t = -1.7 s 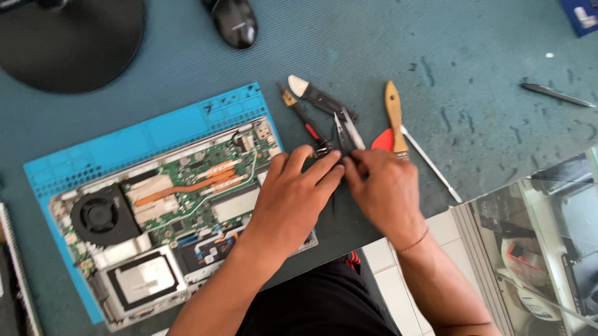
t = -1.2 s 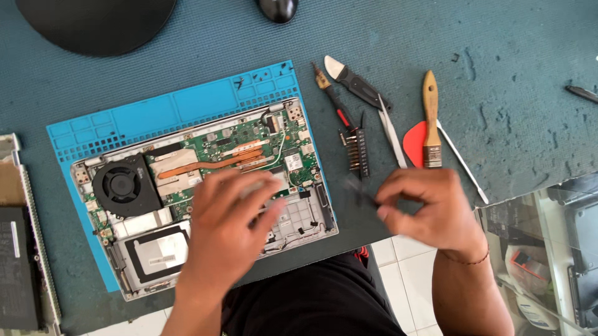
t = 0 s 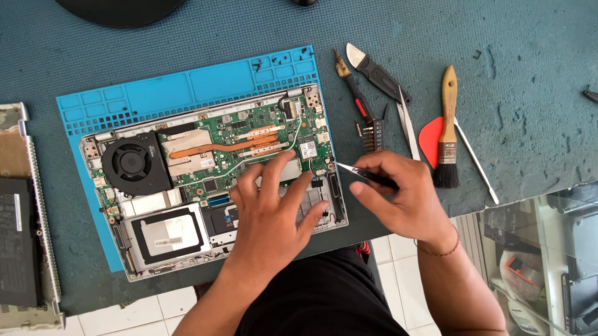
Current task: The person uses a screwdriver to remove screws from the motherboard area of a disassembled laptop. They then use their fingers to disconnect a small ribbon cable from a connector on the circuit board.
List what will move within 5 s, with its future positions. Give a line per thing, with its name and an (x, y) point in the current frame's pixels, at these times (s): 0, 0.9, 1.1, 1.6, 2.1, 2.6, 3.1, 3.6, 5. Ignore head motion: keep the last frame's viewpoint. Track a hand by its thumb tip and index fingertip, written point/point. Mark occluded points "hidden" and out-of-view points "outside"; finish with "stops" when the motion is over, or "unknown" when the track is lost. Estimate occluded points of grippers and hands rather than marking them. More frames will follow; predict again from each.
black tweezers: (370, 176) (362, 182) (363, 182) (356, 187) (356, 186) (350, 187) (348, 191) stops
left hand: (327, 206)/(309, 176) (346, 187)/(309, 171) (343, 191)/(309, 172) (327, 200)/(307, 184) (348, 218)/(335, 210) (351, 215)/(335, 200) (349, 220)/(331, 202) (345, 224)/(330, 204) (340, 226)/(329, 203)
right hand: (353, 184)/(357, 173) (351, 188)/(351, 178) (354, 188)/(355, 177) (358, 188)/(351, 182) (355, 186)/(346, 180) (346, 190)/(338, 179) (346, 197)/(340, 187) (333, 192)/(320, 181) (330, 192)/(332, 190)

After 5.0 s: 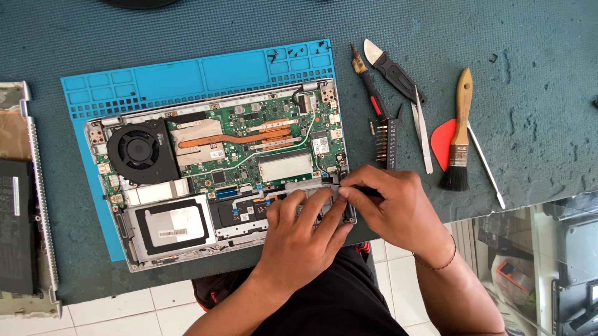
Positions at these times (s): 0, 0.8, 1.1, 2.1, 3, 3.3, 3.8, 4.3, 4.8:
black tweezers: (361, 190) (359, 183) (360, 183) (336, 158) (347, 162) stops
left hand: (351, 224)/(340, 200) (321, 196)/(307, 185) (330, 193)/(319, 180) (327, 193)/(319, 187) (328, 196)/(324, 180) (329, 195)/(323, 179) (331, 196)/(323, 179) (322, 186)/(314, 172) (319, 178)/(315, 167)
right hand: (343, 189)/(345, 188) (345, 184)/(347, 183) (346, 183)/(349, 182) (313, 163)/(329, 164) (331, 164)/(323, 158) (332, 164)/(323, 158) (333, 165)/(322, 157) (330, 174)/(321, 158) (329, 174)/(323, 157)

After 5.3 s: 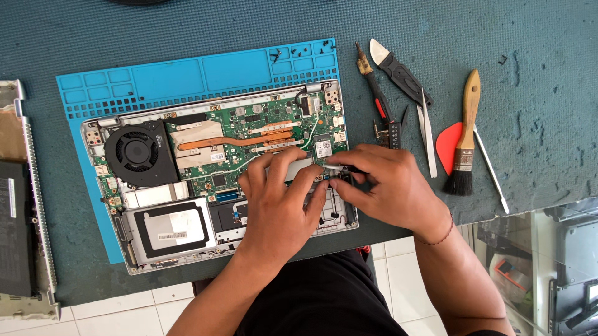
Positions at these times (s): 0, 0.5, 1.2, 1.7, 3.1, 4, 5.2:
black tweezers: (353, 169) (368, 159) (366, 155) (361, 138) stops
left hand: (323, 180)/(319, 173) (323, 181)/(320, 175) (325, 183)/(320, 175) (323, 182)/(319, 176) (322, 183)/(318, 171) (309, 171)/(305, 152) (308, 172)/(309, 159)
right hand: (333, 179)/(327, 161) (373, 160)/(364, 153) (364, 159)/(368, 152) (340, 181)/(335, 185) (341, 175)/(335, 170) (329, 174)/(326, 171) (324, 169)/(326, 168)

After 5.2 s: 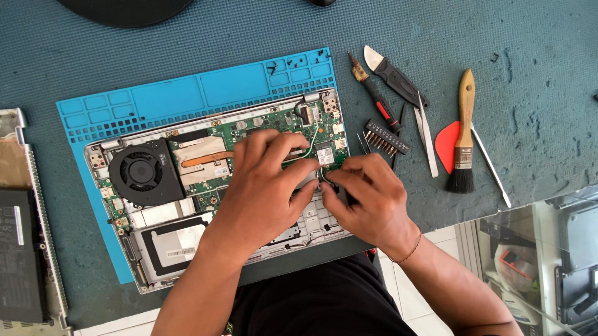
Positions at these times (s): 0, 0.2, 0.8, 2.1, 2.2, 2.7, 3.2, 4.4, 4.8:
left hand: (312, 182)/(312, 170) (313, 184)/(314, 172) (315, 185)/(317, 171) (326, 182)/(316, 174) (330, 183)/(318, 174) (308, 174)/(318, 165) (308, 178)/(312, 173) (318, 180)/(317, 176) (316, 179)/(318, 177)

